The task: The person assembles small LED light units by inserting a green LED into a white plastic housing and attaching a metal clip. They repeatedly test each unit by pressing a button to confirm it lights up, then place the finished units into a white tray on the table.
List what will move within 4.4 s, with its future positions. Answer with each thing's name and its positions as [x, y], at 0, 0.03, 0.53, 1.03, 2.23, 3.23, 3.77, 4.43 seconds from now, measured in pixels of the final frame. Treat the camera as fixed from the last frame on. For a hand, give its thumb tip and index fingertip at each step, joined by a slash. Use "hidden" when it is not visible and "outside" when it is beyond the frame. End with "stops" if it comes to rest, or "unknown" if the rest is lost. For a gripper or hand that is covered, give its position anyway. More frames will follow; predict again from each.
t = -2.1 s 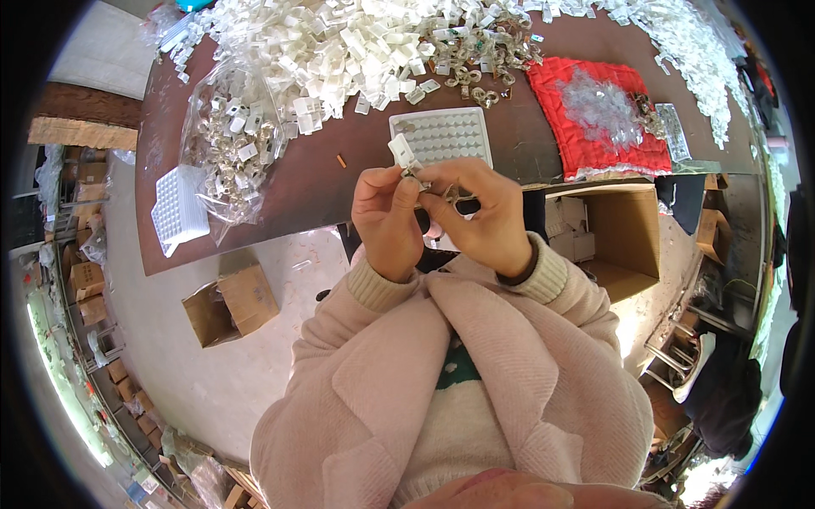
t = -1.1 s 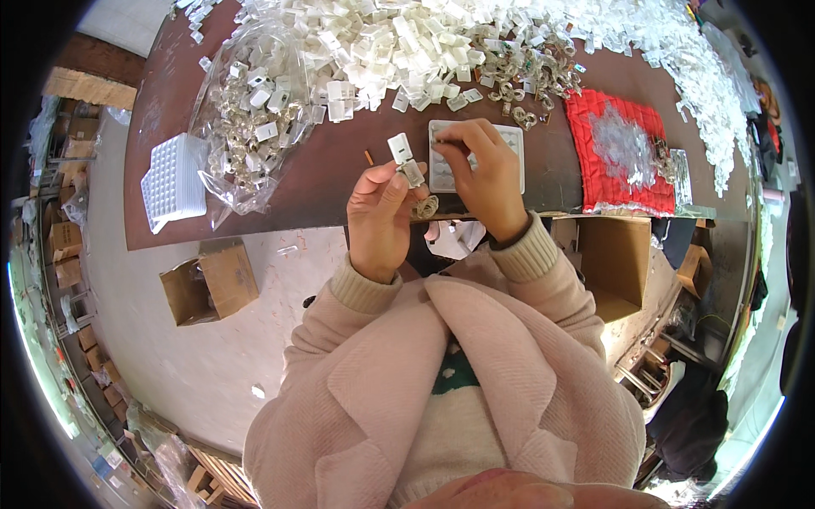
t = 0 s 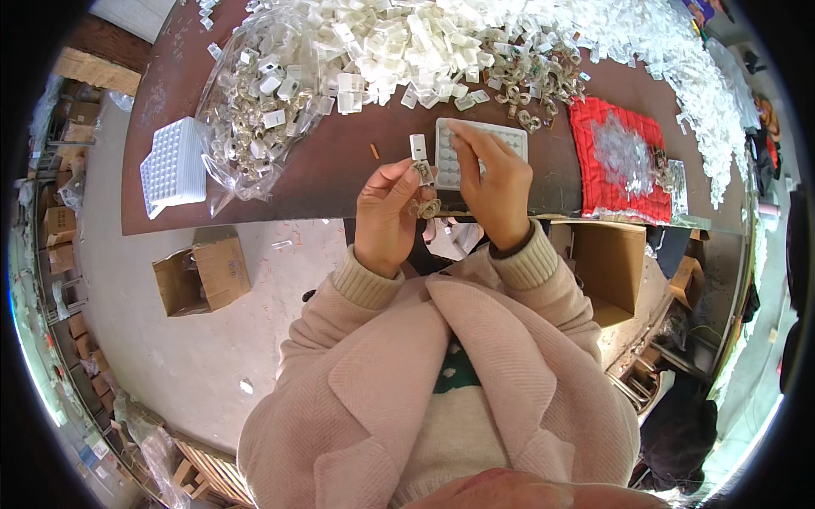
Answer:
white plastic hinged housing: [422, 159] [421, 158] [417, 158] [430, 173] [435, 202] [480, 203] [488, 212] [510, 223]
coiled LED wire with circuit board: [428, 207] [428, 207] [424, 210] [423, 230] [433, 240] [473, 235] [479, 246] [498, 257]
left hand: [406, 174]/[411, 165] [405, 174]/[410, 164] [402, 174]/[404, 164] [411, 186]/[418, 177] [410, 196]/[442, 178] [467, 191]/[477, 196] [469, 200]/[483, 203] [493, 219]/[500, 203]
right hand: [453, 151]/[448, 132] [454, 143]/[448, 124] [443, 160]/[437, 151] [446, 192]/[440, 178] [457, 221]/[453, 209] [600, 170]/[601, 160] [612, 176]/[612, 171] [528, 217]/[531, 208]

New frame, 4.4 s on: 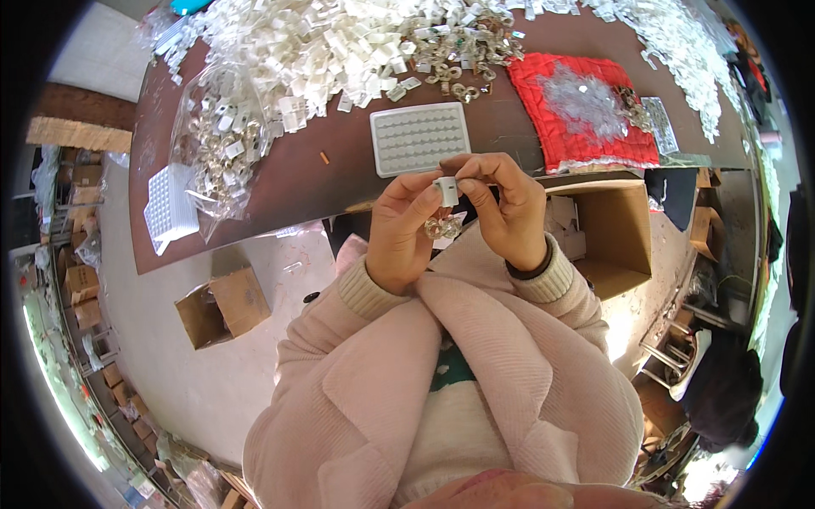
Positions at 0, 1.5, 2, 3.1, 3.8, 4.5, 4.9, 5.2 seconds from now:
empty white plastic battery tray: [420, 139] [425, 123] [579, 239] hidden hidden hidden hidden hidden
white plastic hinged housing: hidden hidden hidden [381, 165] [398, 144] [396, 151] [386, 152] [371, 151]
coiled LED wire with green circuit board: hidden hidden hidden hidden [489, 84] [427, 157] [425, 159] [414, 165]
left hand: [427, 191]/[434, 174] [337, 165]/[333, 155] [377, 95]/[371, 85] [386, 174]/[384, 151] [408, 164]/[401, 146] [406, 168]/[395, 151] [397, 171]/[385, 155] [386, 167]/[373, 154]
right hand: [466, 181]/[464, 171] [463, 156]/[463, 147] [595, 261]/[599, 253] [492, 104]/[485, 91] [496, 85]/[487, 70] [440, 149]/[422, 136] [437, 151]/[418, 136] [433, 158]/[416, 142]

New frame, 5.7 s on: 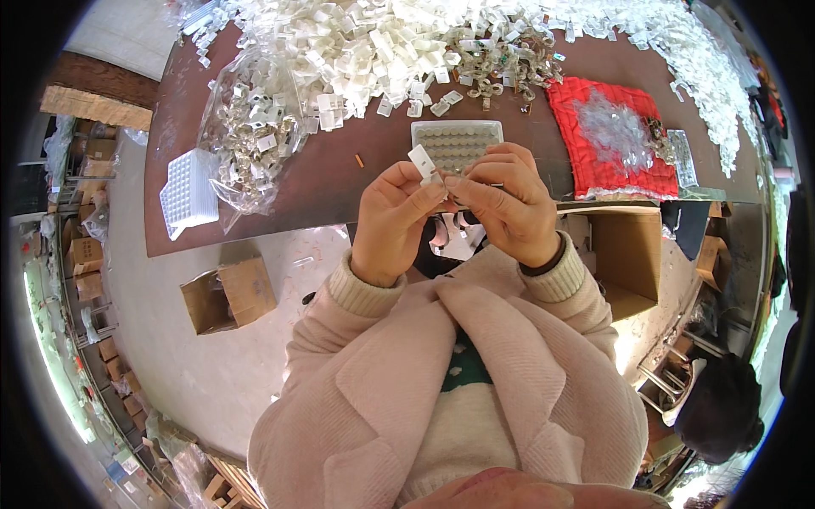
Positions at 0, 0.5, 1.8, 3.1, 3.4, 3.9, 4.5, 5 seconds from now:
white plastic hinged housing: [425, 167] [409, 170] [412, 182] [401, 188] [408, 182] [404, 176] [428, 186] [450, 180]
coiled LED wire with green circuit board: [455, 186] [458, 197] [448, 201] [433, 212] [432, 210] [422, 205] [438, 231] [453, 232]
left hand: [429, 185]/[435, 171] [423, 187]/[408, 173] [420, 204]/[404, 189] [414, 214]/[390, 205] [411, 208]/[394, 196] [396, 193]/[397, 185] [415, 203]/[417, 189] [438, 202]/[439, 187]
right hand: [467, 195]/[458, 180] [458, 208]/[453, 179] [464, 200]/[463, 194] [440, 212]/[450, 192] [441, 206]/[455, 187] [435, 210]/[440, 196] [498, 178]/[497, 168] [473, 205]/[464, 191]

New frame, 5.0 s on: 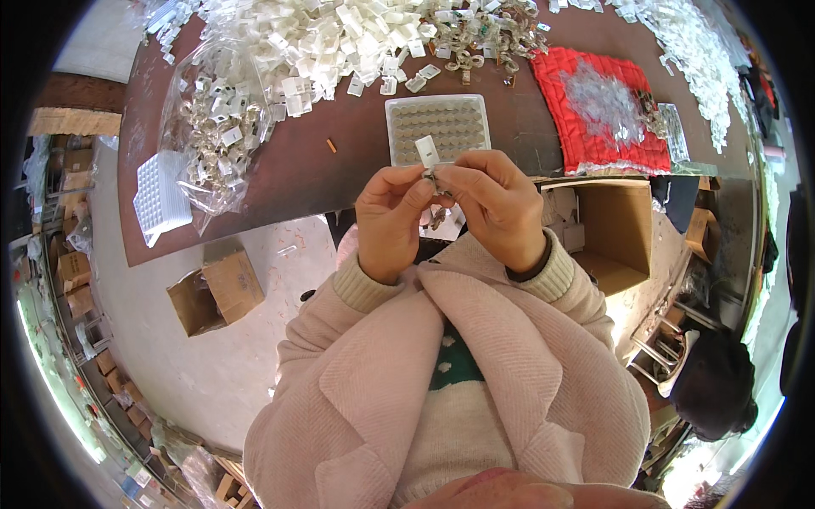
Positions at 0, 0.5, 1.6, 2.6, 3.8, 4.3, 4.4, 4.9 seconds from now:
white plastic hinged housing: [430, 160] [421, 165] [427, 172] [417, 191] [458, 188] [472, 190] [469, 189] [452, 192]
coiled LED wire with green circuit board: [436, 216] [426, 226] [425, 232] [410, 231] [450, 230] [465, 231] [468, 228] [456, 223]
left hand: [418, 185]/[418, 169] [414, 190]/[416, 178] [411, 189]/[416, 177] [394, 181]/[414, 170] [440, 178]/[453, 184] [453, 188]/[462, 173] [447, 188]/[456, 170] [431, 192]/[437, 177]
right hand: [457, 187]/[446, 173] [452, 202]/[435, 179] [446, 193]/[439, 178] [427, 202]/[425, 185] [582, 139]/[587, 132] [522, 168]/[521, 165] [495, 178]/[492, 177] [470, 189]/[472, 179]

